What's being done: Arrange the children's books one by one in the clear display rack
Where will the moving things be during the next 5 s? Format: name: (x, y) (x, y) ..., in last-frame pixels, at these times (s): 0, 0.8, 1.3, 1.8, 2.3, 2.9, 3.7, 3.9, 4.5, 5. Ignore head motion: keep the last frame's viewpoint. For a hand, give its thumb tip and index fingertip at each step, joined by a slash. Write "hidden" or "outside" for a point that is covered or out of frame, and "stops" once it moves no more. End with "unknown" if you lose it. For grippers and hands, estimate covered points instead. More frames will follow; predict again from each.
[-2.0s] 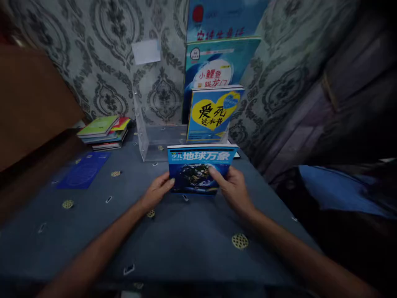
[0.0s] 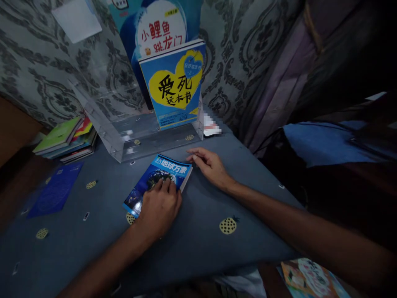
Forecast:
blue book with Earth cover: (160, 185) (161, 189) (168, 182) (166, 183) (168, 181) (168, 181) (166, 183) (164, 183) (163, 184) (166, 181)
left hand: (177, 190)/(175, 188) (158, 181)/(154, 176) (157, 179)/(153, 176) (157, 179)/(153, 179) (192, 217)/(187, 199) (189, 210)/(186, 202) (154, 228)/(167, 214) (134, 237)/(152, 219) (141, 221)/(150, 216) (148, 211)/(153, 199)
right hand: (191, 156)/(185, 153) (187, 167)/(180, 165) (183, 164)/(173, 158) (194, 196)/(182, 196) (197, 195)/(186, 190) (200, 196)/(189, 194) (200, 218)/(187, 217) (201, 217)/(187, 217) (187, 219)/(186, 221) (141, 188)/(135, 180)

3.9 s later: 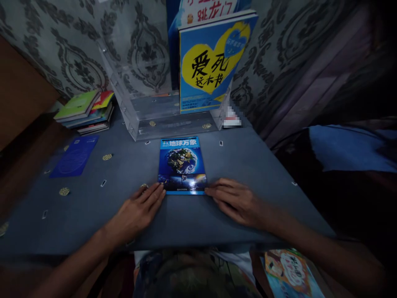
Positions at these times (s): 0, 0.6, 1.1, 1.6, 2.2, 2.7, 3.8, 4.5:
blue book with Earth cover: (182, 163) (182, 164) (183, 162) (184, 164) (183, 162) (178, 166) (170, 177) (169, 176)
left hand: (150, 205)/(166, 193) (158, 193)/(166, 190) (162, 186)/(167, 177) (164, 186)/(169, 174) (159, 185)/(168, 173) (159, 185)/(167, 175) (174, 197)/(175, 185) (175, 196)/(176, 184)
right hand: (216, 197)/(201, 195) (203, 197)/(199, 199) (158, 166)/(152, 158) (195, 143)/(190, 135) (205, 164)/(196, 157) (205, 200)/(196, 187) (216, 200)/(205, 190) (213, 192)/(201, 184)

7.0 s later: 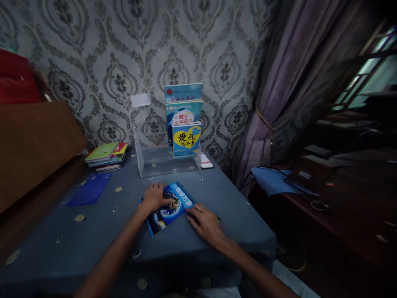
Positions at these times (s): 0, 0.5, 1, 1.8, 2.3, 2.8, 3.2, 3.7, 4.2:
blue book with Earth cover: (169, 205) (169, 202) (171, 190) (176, 180) (175, 181) (174, 181) (177, 172) (178, 171) (183, 162)
left hand: (174, 199)/(164, 189) (164, 183)/(160, 190) (159, 180)/(158, 184) (162, 174)/(164, 175) (160, 177)/(163, 180) (160, 177)/(161, 181) (163, 170)/(163, 176) (165, 171)/(166, 177) (172, 160)/(174, 163)
right hand: (189, 216)/(184, 212) (186, 206)/(182, 199) (182, 187)/(181, 182) (189, 179)/(185, 178) (187, 179)/(184, 179) (188, 179)/(184, 178) (193, 174)/(186, 171) (194, 173)/(187, 171) (194, 163)/(190, 159)

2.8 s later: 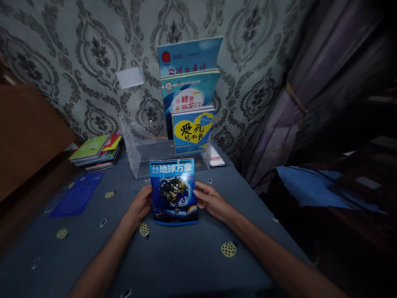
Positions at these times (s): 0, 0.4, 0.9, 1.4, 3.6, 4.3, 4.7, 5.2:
blue book with Earth cover: (174, 192) (177, 181) (178, 180) (185, 166) (193, 141) (192, 145) (191, 147) (193, 149)
left hand: (154, 185)/(157, 188) (156, 180)/(158, 186) (160, 182)/(163, 186) (169, 166)/(173, 167) unknown
right hand: (192, 192)/(186, 188) (199, 186)/(189, 179) (201, 184)/(191, 178) (201, 166)/(195, 160) (210, 145)/(205, 141) (210, 147)/(206, 143) (209, 147)/(205, 141) (209, 145)/(207, 137)

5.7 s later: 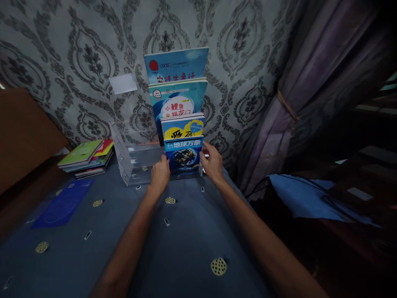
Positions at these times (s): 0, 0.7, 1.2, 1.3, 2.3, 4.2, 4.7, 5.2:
blue book with Earth cover: (185, 156) (185, 156) (185, 156) (186, 157) (185, 156) (187, 164) stops
left hand: (167, 160)/(167, 162) (167, 161)/(166, 162) (166, 159)/(164, 160) (166, 158)/(164, 159) (165, 155)/(167, 158) (128, 189)/(129, 185) (78, 202)/(65, 200) (78, 207)/(73, 209)

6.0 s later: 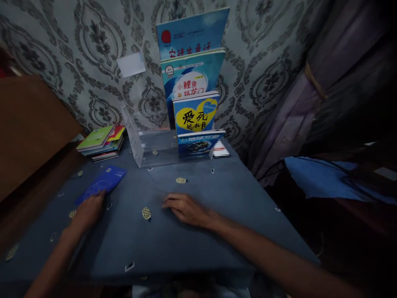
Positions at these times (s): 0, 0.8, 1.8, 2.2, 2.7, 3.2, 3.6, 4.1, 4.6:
thin dark blue booklet: (102, 185) (159, 195) (195, 194) (194, 191) (191, 193) (189, 194) (192, 193) (192, 194) (189, 196)
left hand: (97, 203)/(106, 191) (152, 223)/(168, 210) (181, 216)/(197, 210) (185, 210)/(193, 204) (166, 190)/(171, 183) (168, 189)/(171, 182) (168, 189)/(171, 182) (165, 188)/(169, 184) (160, 212)/(170, 206)
right hand: (170, 206)/(159, 209) (170, 206)/(161, 209) (170, 195)/(166, 189) (174, 189)/(169, 186) (169, 198)/(165, 182) (190, 191)/(187, 176) (205, 181)/(199, 173) stops

